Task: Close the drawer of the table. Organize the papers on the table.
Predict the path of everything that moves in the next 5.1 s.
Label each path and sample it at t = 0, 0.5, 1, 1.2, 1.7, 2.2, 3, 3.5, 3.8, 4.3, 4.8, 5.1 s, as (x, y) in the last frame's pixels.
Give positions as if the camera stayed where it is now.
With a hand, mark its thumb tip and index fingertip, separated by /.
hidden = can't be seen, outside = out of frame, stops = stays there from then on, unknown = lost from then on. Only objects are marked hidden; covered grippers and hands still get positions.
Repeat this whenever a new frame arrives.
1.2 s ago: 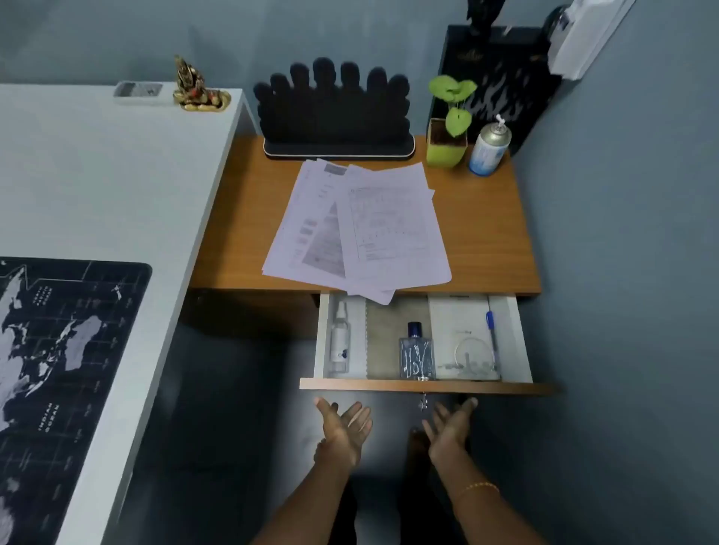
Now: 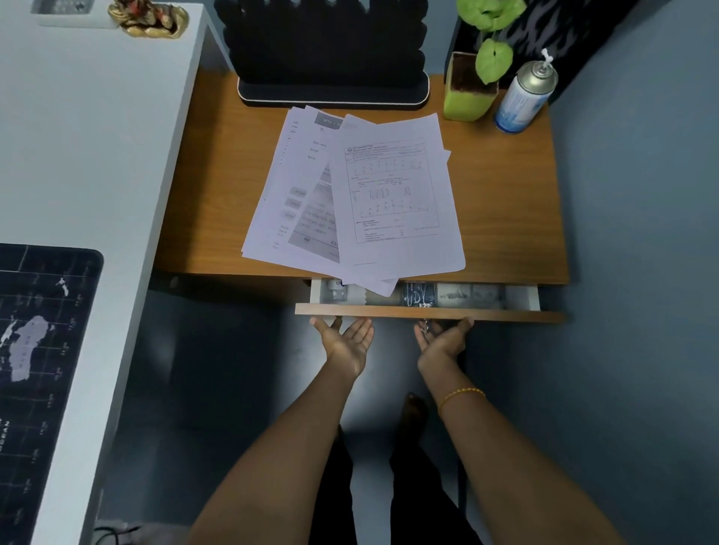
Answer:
small metal keys: (426, 327) (426, 327) (424, 294) (421, 294) (422, 289) hidden hidden hidden hidden hidden hidden hidden
stack of printed white papers: (357, 199) (357, 199) (357, 199) (357, 199) (357, 199) (359, 199) (357, 205) (358, 206) (357, 210) (347, 163) (351, 123) (359, 110)
left hand: (316, 314)/(344, 316) (320, 284)/(351, 274) (327, 286)/(350, 273) (329, 286)/(347, 275) (303, 291)/(319, 293) (336, 193)/(317, 185) (311, 176)/(289, 175) (288, 179)/(270, 179) (308, 185)/(286, 190) (284, 169)/(291, 160) (280, 130)/(255, 114) (275, 115)/(261, 109)
right hand: (468, 316)/(443, 317) (445, 298)/(441, 289) (429, 292)/(417, 293) (427, 293)/(415, 288) (440, 295)/(449, 290) (393, 196)/(397, 180) (399, 187)/(422, 186) (407, 185)/(429, 193) (379, 192)/(420, 198) (386, 151)/(410, 148) (388, 132)/(414, 123) (392, 116)/(413, 104)

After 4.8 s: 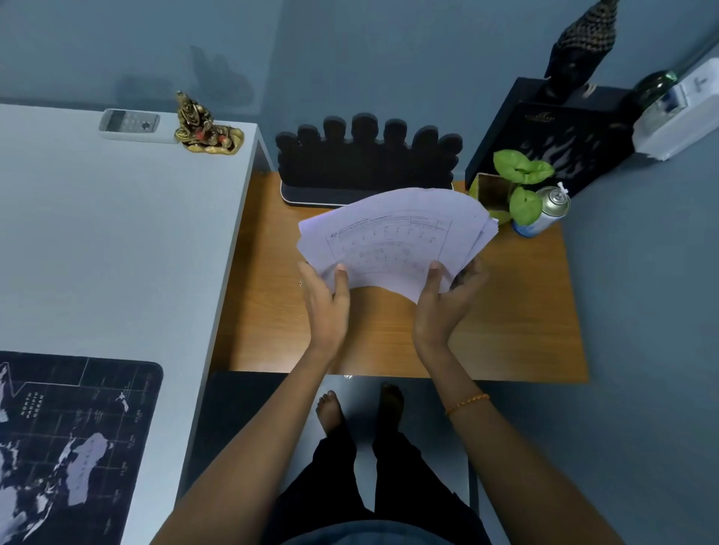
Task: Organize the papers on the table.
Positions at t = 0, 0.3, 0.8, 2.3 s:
stack of printed white papers: (393, 240) (404, 234) (407, 239) (384, 289)
left hand: (342, 265)/(322, 253) (342, 256)/(331, 252) (348, 266)/(340, 265) (343, 288)/(325, 268)
right hand: (437, 267)/(459, 258) (444, 259)/(464, 253) (445, 272)/(466, 263) (423, 295)/(444, 281)

